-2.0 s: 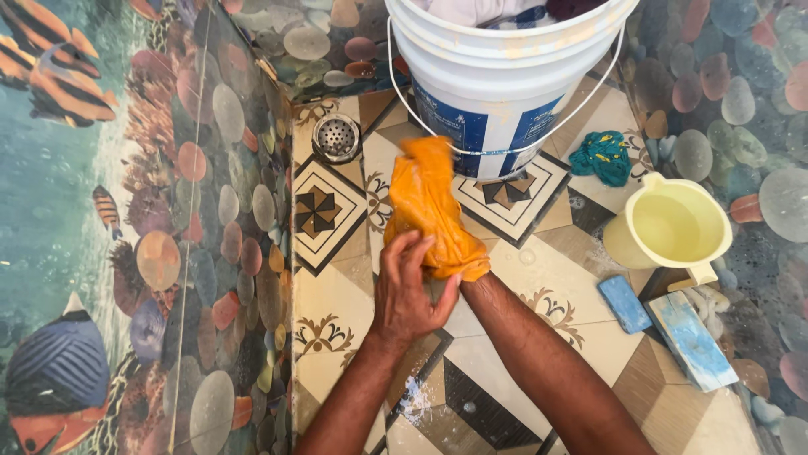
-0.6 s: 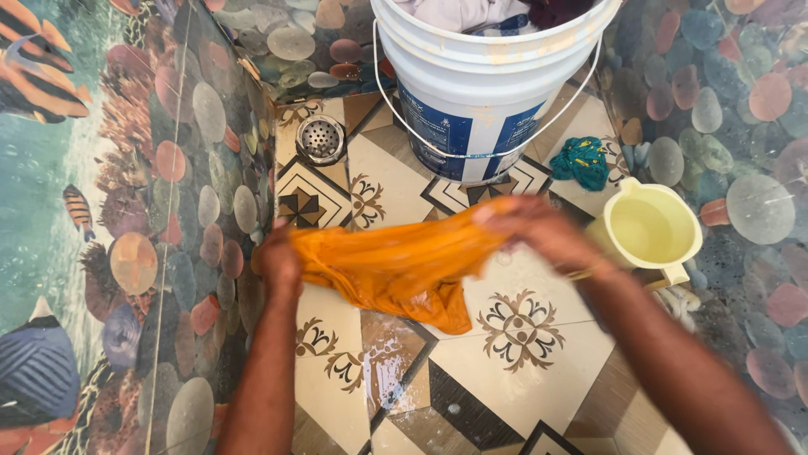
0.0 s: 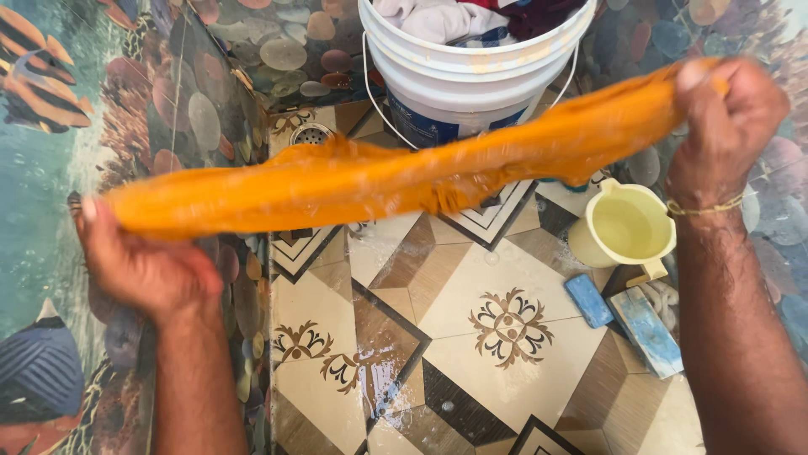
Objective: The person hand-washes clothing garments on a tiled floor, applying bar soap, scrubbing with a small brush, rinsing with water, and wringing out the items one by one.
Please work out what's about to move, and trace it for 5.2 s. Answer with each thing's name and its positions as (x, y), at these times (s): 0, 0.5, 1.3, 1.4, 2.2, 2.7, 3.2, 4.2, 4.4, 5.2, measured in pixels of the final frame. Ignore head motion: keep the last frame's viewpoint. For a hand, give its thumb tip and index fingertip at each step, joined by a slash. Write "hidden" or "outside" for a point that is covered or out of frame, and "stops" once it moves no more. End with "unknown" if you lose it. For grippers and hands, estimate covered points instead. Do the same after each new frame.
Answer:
orange printed t-shirt: (404, 179) (402, 265) (404, 269) (406, 267) (409, 271) (413, 262) (413, 272) (433, 274) (418, 290) (404, 300)
small blue soap bar: (588, 301) (588, 301) (566, 284) (552, 277) (473, 260) (516, 243) (462, 234) (365, 276) (400, 213) (368, 222)
left hand: (101, 217)/(135, 211) (296, 349)/(278, 349) (357, 317)/(317, 300) (349, 316)/(319, 299) (328, 312)/(323, 307) (327, 309)/(323, 304) (343, 320)/(336, 302) (357, 320)/(347, 302) (360, 324)/(350, 310) (353, 325)/(354, 304)
right hand: (683, 98)/(680, 122) (523, 300)/(536, 299) (560, 295)/(578, 267) (542, 289)/(556, 260) (469, 265)/(490, 252) (502, 252)/(511, 238) (457, 245)/(461, 229) (370, 295)/(362, 284) (402, 220)/(399, 218) (374, 230)/(375, 226)

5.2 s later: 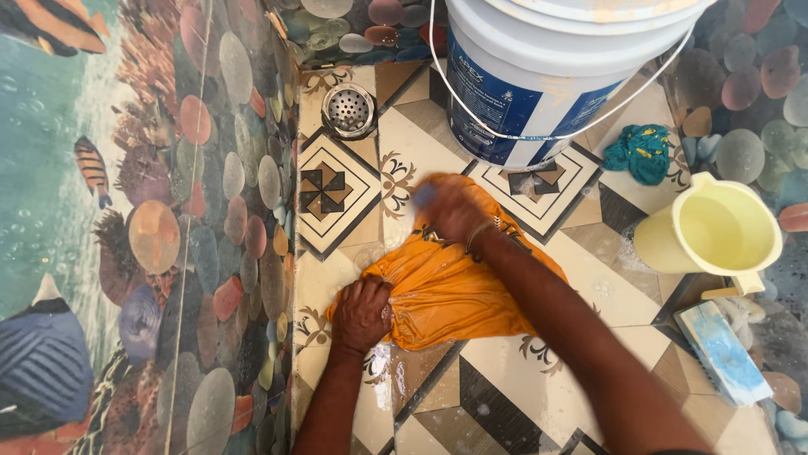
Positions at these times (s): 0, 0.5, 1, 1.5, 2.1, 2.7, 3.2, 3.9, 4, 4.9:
orange printed t-shirt: (444, 284) (453, 282) (453, 272) (468, 223) (485, 236) (469, 246) (469, 240) (476, 241) (477, 241) (491, 240)
small blue soap bar: (425, 196) (433, 180) (467, 215) (622, 192) (545, 220) (487, 240) (477, 251) (544, 201) (538, 217) (454, 266)
left hand: (386, 307)/(389, 284) (390, 297)/(383, 280) (391, 287)/(381, 263) (372, 257)/(378, 258) (451, 305)/(410, 264) (457, 306)/(408, 255) (457, 302)/(406, 252) (452, 307)/(423, 264) (450, 305)/(428, 264) (444, 302)/(432, 292)
right hand: (418, 204)/(418, 199) (438, 186)/(439, 160) (464, 228)/(474, 212) (606, 229)/(603, 207) (432, 257)/(444, 239) (483, 253)/(481, 235) (479, 260)/(474, 256) (530, 213)/(533, 193) (523, 225)/(525, 205) (447, 280)/(439, 253)

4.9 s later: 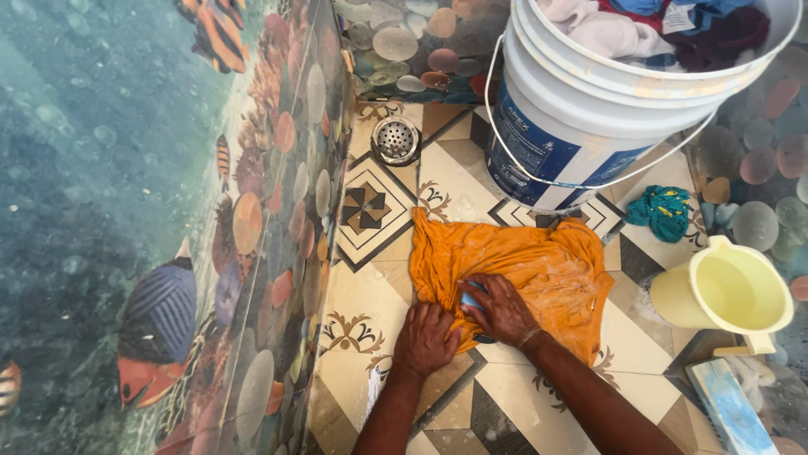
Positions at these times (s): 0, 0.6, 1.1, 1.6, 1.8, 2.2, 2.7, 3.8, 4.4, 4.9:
orange printed t-shirt: (511, 276) (520, 282) (509, 283) (512, 282) (509, 283) (492, 321) (473, 305) (474, 295) (459, 271) (459, 276)
small blue soap bar: (472, 296) (429, 246) (606, 233) (658, 251) (638, 264) stops
left hand: (458, 330)/(448, 318) (452, 330)/(447, 318) (451, 328)/(447, 317) (454, 326)/(448, 315) (462, 321)/(436, 291) (445, 295)/(448, 282) (470, 291)/(459, 273) (468, 287)/(462, 270) (448, 270)/(437, 251) (453, 269)/(454, 252)
right hand: (465, 308)/(460, 282) (423, 253)/(425, 231) (592, 238)/(612, 226) (617, 248)/(630, 236) (536, 276)/(575, 237) (463, 316)/(461, 305) (482, 294)/(498, 278) (494, 282)/(483, 284) (464, 264)/(471, 259) (460, 270)/(463, 248)

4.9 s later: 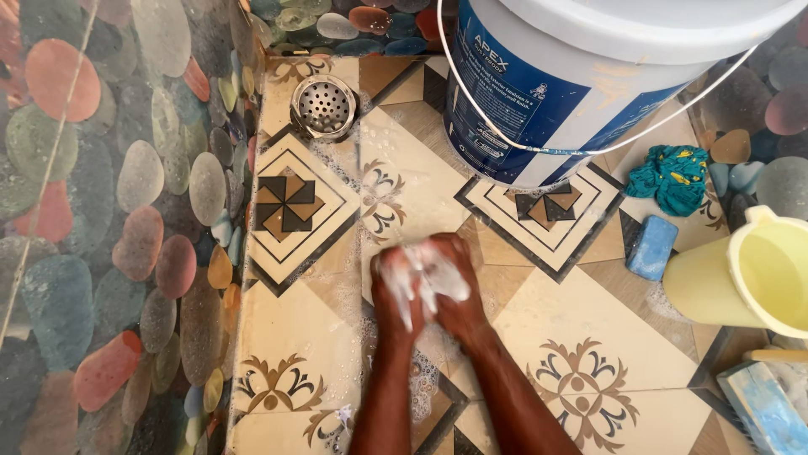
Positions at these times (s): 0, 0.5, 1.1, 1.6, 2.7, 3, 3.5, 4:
orange printed t-shirt: (423, 281) (421, 268) (419, 256) (415, 254) (401, 259) (403, 265) stops
left hand: (412, 272)/(414, 247) (402, 265)/(394, 241) (411, 250)/(403, 232) (397, 253)/(392, 227) (376, 242)/(380, 228) (373, 244)/(375, 230) (377, 244)/(377, 226) (382, 259)/(380, 240)
right hand: (423, 271)/(426, 239) (416, 260)/(440, 221) (434, 253)/(427, 238) (413, 232)/(427, 216) (398, 256)/(405, 248) (404, 256)/(405, 237) (402, 260)/(410, 237) (408, 268)/(417, 257)

